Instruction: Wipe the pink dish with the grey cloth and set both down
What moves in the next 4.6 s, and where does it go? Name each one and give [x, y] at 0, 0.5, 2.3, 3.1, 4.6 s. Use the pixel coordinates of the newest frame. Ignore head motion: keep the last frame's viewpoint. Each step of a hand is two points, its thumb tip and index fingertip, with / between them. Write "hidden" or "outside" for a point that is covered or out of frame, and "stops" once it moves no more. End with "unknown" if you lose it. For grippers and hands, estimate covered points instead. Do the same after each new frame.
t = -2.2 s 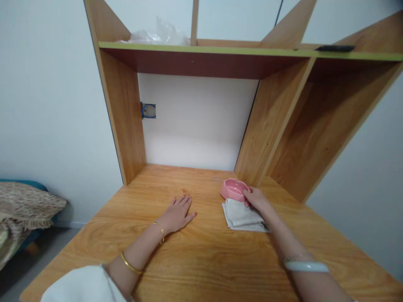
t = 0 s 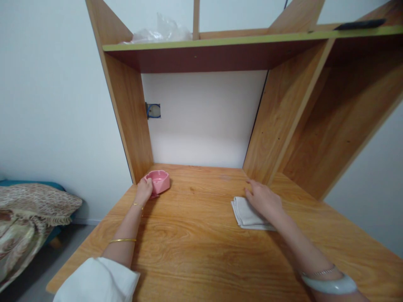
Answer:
grey cloth: [251, 215] [252, 215] [154, 205] stops
left hand: [150, 179]/[152, 179] [152, 180]/[153, 180] [149, 190]/[143, 188] [204, 209]/[197, 195] [204, 214]/[196, 198]
right hand: [247, 189]/[247, 183] [253, 201]/[256, 202] [217, 207]/[214, 198] [210, 215]/[212, 195] unknown

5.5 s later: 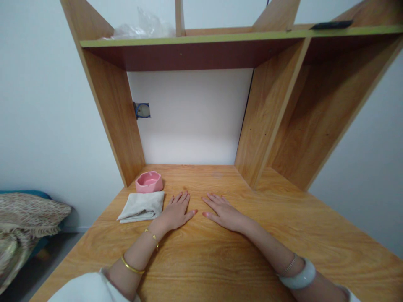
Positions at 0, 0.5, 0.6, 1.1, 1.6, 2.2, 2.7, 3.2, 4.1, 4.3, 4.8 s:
pink faceted dish: [149, 182] [149, 182] [149, 182] [149, 182] [149, 182] [149, 182] [150, 182] [161, 183] [181, 185] [183, 188] [186, 191]
grey cloth: [142, 207] [142, 207] [142, 207] [142, 207] [142, 207] [142, 207] [142, 207] [172, 206] [208, 205] [223, 201] [218, 200]

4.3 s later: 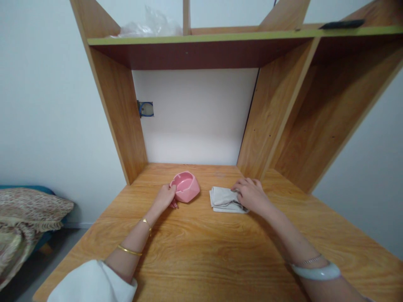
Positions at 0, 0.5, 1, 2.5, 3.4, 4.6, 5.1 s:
pink faceted dish: [186, 187] [189, 190] [197, 196] [207, 191] [208, 189] [208, 183] [207, 191]
grey cloth: [227, 200] [222, 200] [224, 197] [220, 199] [221, 207] [219, 206] [221, 212]
left hand: [175, 188]/[179, 192] [177, 188]/[181, 194] [184, 192]/[187, 196] [204, 195]/[195, 175] [211, 210]/[196, 179] [212, 206]/[195, 178] [212, 209]/[199, 184]
right hand: [237, 193]/[231, 194] [228, 202]/[224, 197] [230, 188]/[226, 186] [219, 193]/[223, 176] [210, 193]/[215, 183] [219, 189]/[221, 176] [215, 193]/[224, 177]

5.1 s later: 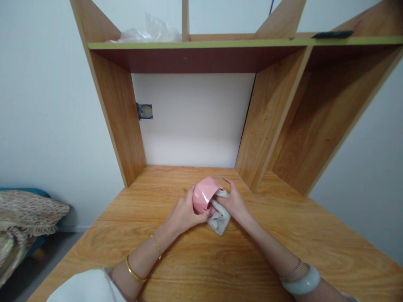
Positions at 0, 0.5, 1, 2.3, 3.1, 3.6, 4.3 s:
left hand: [210, 211]/[197, 187] [207, 213]/[197, 187] [208, 206]/[190, 178] [207, 212]/[196, 189] stops
right hand: [213, 196]/[222, 179] [215, 200]/[218, 181] [219, 193]/[221, 177] [211, 203]/[218, 183] stops

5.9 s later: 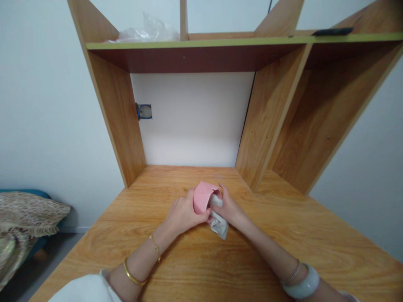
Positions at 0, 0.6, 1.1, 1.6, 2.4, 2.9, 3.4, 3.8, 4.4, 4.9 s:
pink faceted dish: [205, 197] [207, 198] [206, 201] [206, 194] [209, 192] [205, 204] [206, 188] [207, 189] [203, 203] [208, 185]
left hand: [209, 211]/[198, 190] [212, 214]/[197, 189] [212, 215]/[199, 190] [208, 205]/[189, 176] [213, 211]/[202, 188] [206, 209]/[198, 185] [210, 206]/[189, 176] [211, 210]/[195, 179] [202, 211]/[203, 185] [208, 205]/[191, 177]

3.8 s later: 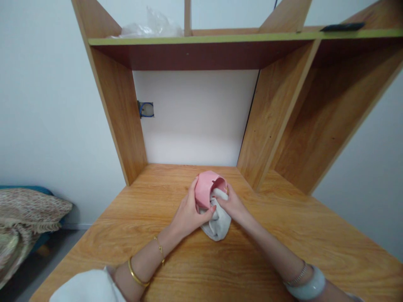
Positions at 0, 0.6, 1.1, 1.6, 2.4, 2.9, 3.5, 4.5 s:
pink faceted dish: [209, 188] [205, 202] [210, 184] [211, 194] [194, 189] [187, 177] [213, 188] [243, 187]
grey cloth: [217, 219] [221, 226] [217, 219] [220, 224] [215, 218] [211, 222] stops
left hand: [213, 209]/[197, 178] [204, 210]/[206, 184] [211, 204]/[193, 176] [213, 214]/[205, 182] [191, 189]/[183, 180] [179, 178]/[180, 179] [211, 201]/[197, 178] [194, 196]/[195, 195]
right hand: [215, 197]/[217, 183] [214, 200]/[217, 178] [220, 192]/[224, 176] [215, 194]/[226, 177] [217, 192]/[228, 175] [211, 197]/[211, 184] [223, 189]/[219, 181] [254, 184]/[251, 183]

